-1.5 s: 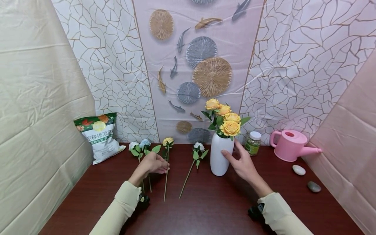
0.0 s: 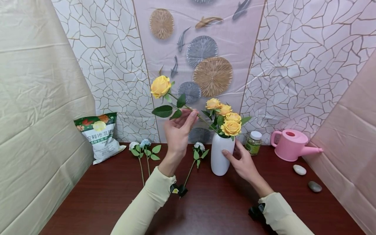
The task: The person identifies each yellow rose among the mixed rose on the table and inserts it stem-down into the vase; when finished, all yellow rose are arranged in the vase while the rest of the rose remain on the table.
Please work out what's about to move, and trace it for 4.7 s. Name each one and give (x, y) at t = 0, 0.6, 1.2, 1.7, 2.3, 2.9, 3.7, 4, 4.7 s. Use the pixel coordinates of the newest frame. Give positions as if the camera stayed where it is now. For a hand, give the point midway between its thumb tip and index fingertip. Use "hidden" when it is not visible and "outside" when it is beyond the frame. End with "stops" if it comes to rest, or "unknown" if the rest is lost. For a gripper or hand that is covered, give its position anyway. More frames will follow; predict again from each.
yellow rose with leafy stem: (172, 97) (182, 101) (184, 102) (196, 112) (199, 117) (198, 119) (214, 121) (217, 123) (217, 123)
left hand: (197, 112) (203, 116) (204, 116) (213, 123) (216, 128) (213, 124) (221, 130) stops

